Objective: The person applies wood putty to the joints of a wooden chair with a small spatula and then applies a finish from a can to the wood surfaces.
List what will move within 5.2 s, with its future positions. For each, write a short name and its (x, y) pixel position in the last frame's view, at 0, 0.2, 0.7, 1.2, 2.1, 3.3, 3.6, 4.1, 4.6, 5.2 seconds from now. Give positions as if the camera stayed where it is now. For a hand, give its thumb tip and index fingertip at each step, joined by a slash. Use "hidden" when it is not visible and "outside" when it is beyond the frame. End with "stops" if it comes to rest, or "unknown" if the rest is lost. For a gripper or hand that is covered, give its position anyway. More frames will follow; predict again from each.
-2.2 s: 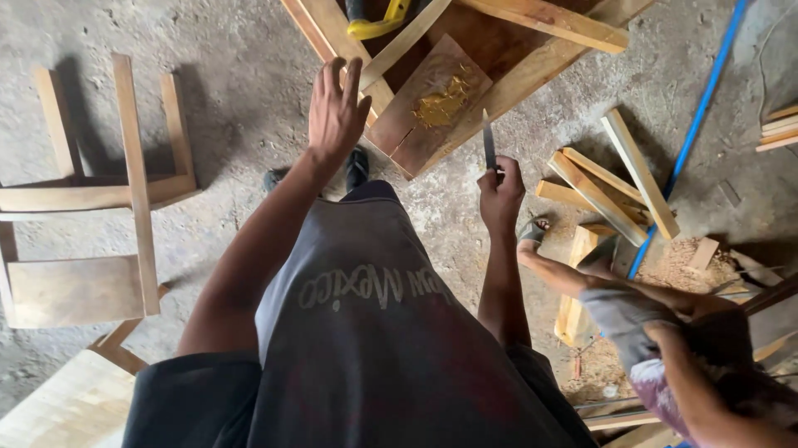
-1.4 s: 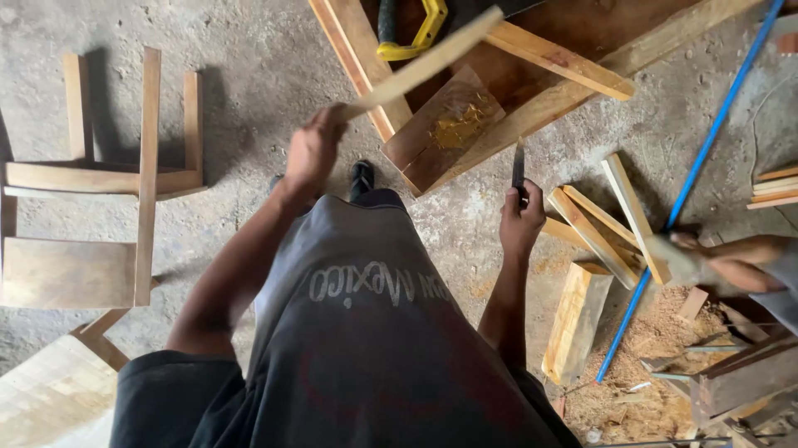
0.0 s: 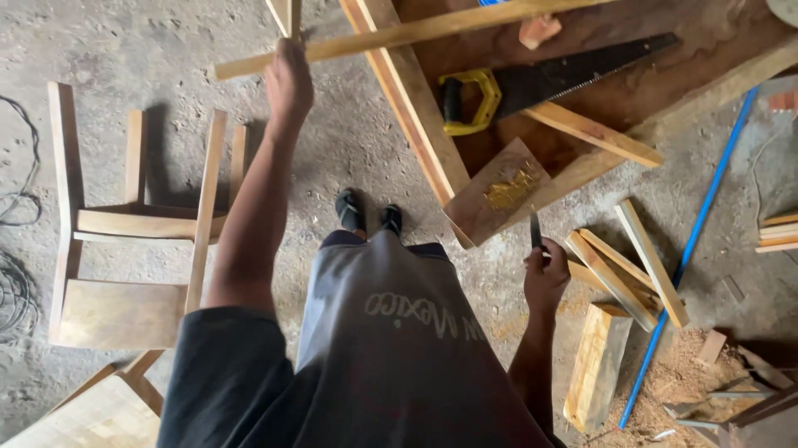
curved pale wooden slat: (294, 15) outside (515, 73) (497, 80) (530, 92) (455, 153) stops
black-handled putty knife: (536, 233) (534, 246) (537, 279) (560, 254) hidden (532, 203) (506, 210) (499, 205) (500, 199) (472, 207)
small plywood putty mixing board: (497, 192) (497, 192) (497, 192) (497, 192) (497, 192) (481, 190) stops
left hand: (297, 44)/(298, 49) outside (419, 112)/(424, 118) (438, 124)/(438, 133) (449, 131)/(449, 142) (444, 211)/(442, 214) (449, 209)/(446, 210) (450, 209)/(447, 208) (447, 211)/(437, 206) (447, 208)/(435, 204)
right hand: (537, 250)/(540, 241) (533, 265)/(539, 256) (533, 297)/(540, 291) (563, 270)/(568, 264) unknown

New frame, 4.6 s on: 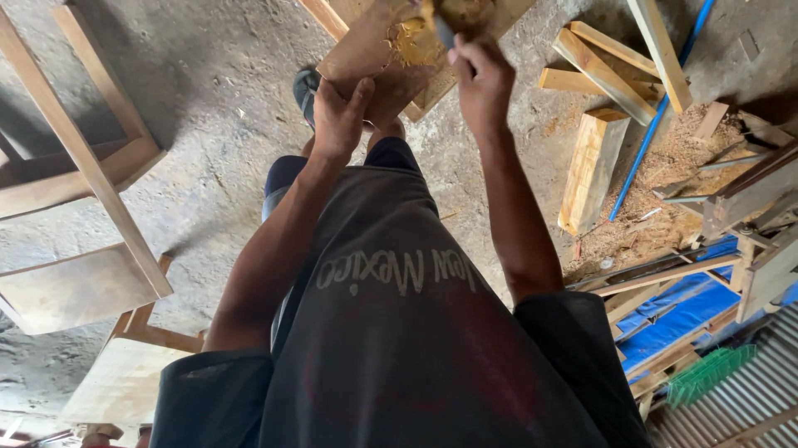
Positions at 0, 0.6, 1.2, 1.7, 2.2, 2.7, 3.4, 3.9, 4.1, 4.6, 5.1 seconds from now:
black-handled putty knife: (445, 34) (406, 62) (468, 17) (428, 50) (444, 31) (450, 52) (460, 65) (486, 25) (503, 16) (457, 24) (473, 38)
small plywood putty mixing board: (401, 47) (401, 38) (401, 47) (405, 39) (400, 49) (408, 42) (404, 23) (402, 25) (403, 40) (396, 45) (396, 39)
left hand: (368, 82)/(356, 75) (367, 78)/(352, 72) (368, 83)/(354, 78) (367, 76)/(351, 67) (365, 81)/(349, 72) (371, 77)/(356, 69) (363, 75)/(350, 70) (364, 61)/(368, 65) (363, 71)/(370, 78) (358, 82)/(353, 89) (362, 82)/(355, 94)
right hand: (454, 48)/(455, 51) (418, 73)/(422, 74) (466, 38)/(470, 30) (446, 61)/(448, 59) (437, 53)/(436, 55) (465, 61)/(469, 56) (474, 93)/(456, 64) (489, 46)/(500, 42) (508, 42)/(513, 29) (470, 38)/(465, 19) (480, 47)/(487, 39)

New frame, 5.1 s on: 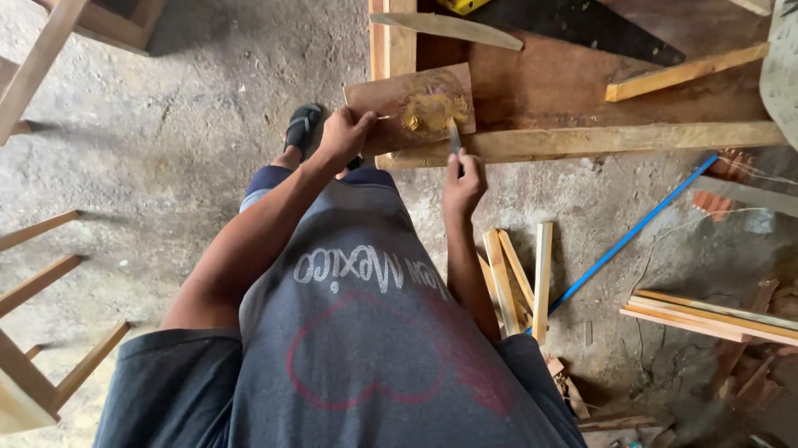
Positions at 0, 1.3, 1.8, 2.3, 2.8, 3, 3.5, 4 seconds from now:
black-handled putty knife: (455, 143) (435, 140) (430, 145) (431, 141) (430, 132) (454, 133) (416, 83) (337, 125)
small plywood putty mixing board: (411, 108) (420, 103) (419, 104) (420, 103) (417, 103) (420, 105) (381, 60) (293, 22)
left hand: (372, 113)/(359, 119) (377, 114)/(362, 118) (375, 116)/(361, 121) (378, 114)/(362, 119) (378, 115)/(368, 120) (382, 113)/(377, 115) (308, 80)/(319, 77) (225, 60)/(243, 54)
right hand: (455, 151)/(462, 150) (441, 157)/(448, 149) (436, 161)/(444, 152) (437, 158)/(444, 151) (438, 158)/(441, 146) (462, 150)/(464, 147) (413, 132)/(417, 110) (359, 162)/(351, 138)

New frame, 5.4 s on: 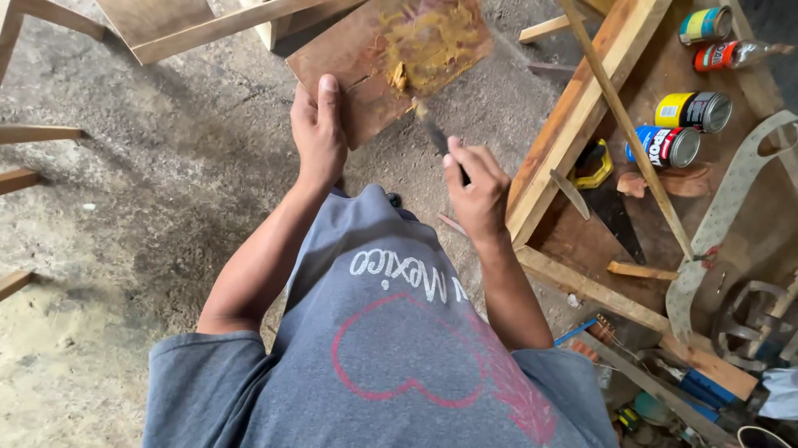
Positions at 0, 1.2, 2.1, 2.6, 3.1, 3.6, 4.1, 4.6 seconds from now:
black-handled putty knife: (435, 134) (507, 75) (558, 317) (564, 315) (537, 333) (579, 331) (592, 335) (586, 267)
small plywood putty mixing board: (389, 60) (318, 28) (520, 239) stops
blue epoxy can: (662, 146) (662, 146) hidden hidden hidden (588, 238) (563, 245) (563, 245)
round metal can lid: (685, 147) hidden hidden hidden hidden (752, 290) (749, 286) (781, 298)
left hand: (326, 82)/(335, 68) (256, 57)/(271, 67) (527, 213)/(510, 209) (624, 155)/(638, 143) unknown
right hand: (448, 158)/(452, 141) (506, 103)/(515, 92) (546, 324)/(549, 324) (554, 324)/(557, 323) (532, 337)/(533, 335) (569, 340)/(575, 338) (585, 341)/(594, 342) (582, 276)/(585, 275)

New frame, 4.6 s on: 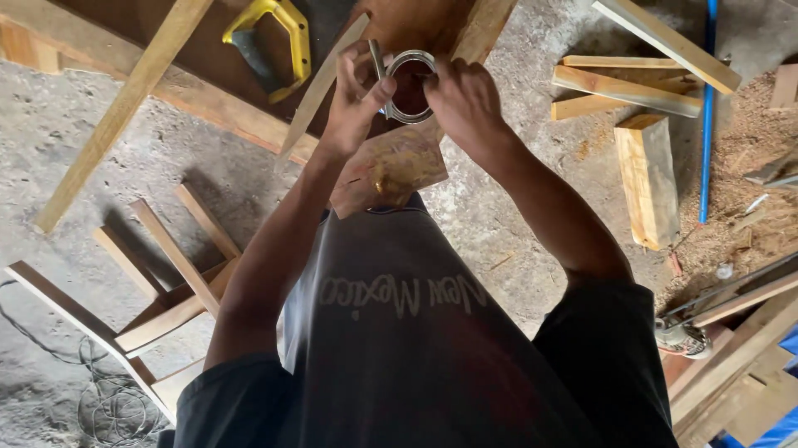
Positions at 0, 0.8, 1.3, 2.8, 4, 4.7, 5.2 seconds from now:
black-handled putty knife: (428, 78) (448, 108) (458, 121) (456, 181) (397, 63) (452, 74) (480, 79)
round metal can lid: (379, 77) (389, 85) (316, 136) (338, 180) (394, 130) (357, 157) (357, 175)
left hand: (391, 85)/(368, 43) (404, 99)/(376, 53) (319, 145)/(301, 109) (363, 199)/(331, 160) (413, 154)/(371, 93) (390, 183)/(329, 119) (384, 195)/(328, 139)
right hand: (442, 89)/(442, 82) (433, 106)/(436, 94) (472, 138)/(479, 129) (464, 191)/(459, 182) (388, 78)/(385, 63) (469, 90)/(473, 77) (494, 100)/(499, 87)

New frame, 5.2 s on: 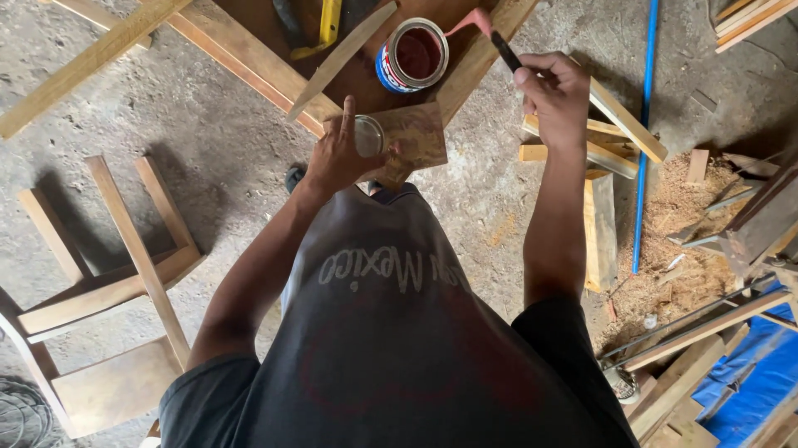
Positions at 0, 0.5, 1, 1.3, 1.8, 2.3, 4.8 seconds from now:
black-handled putty knife: (505, 51) (502, 73) (430, 160) (427, 159) (432, 162) (483, 156) (524, 192)
round metal can lid: (365, 137) (363, 136) (351, 138) (353, 137) (354, 141) (355, 144) (454, 3)
left hand: (388, 162)/(343, 96) (384, 163)/(342, 93) (369, 163)/(331, 92) (380, 165)/(332, 91) (380, 166)/(336, 96) (383, 168)/(345, 94) outside
right hand: (515, 70)/(519, 62) (515, 94)/(521, 84) (445, 171)/(446, 163) (434, 171)/(436, 162) (442, 178)/(436, 164) (489, 171)/(487, 155) (522, 205)/(536, 188)

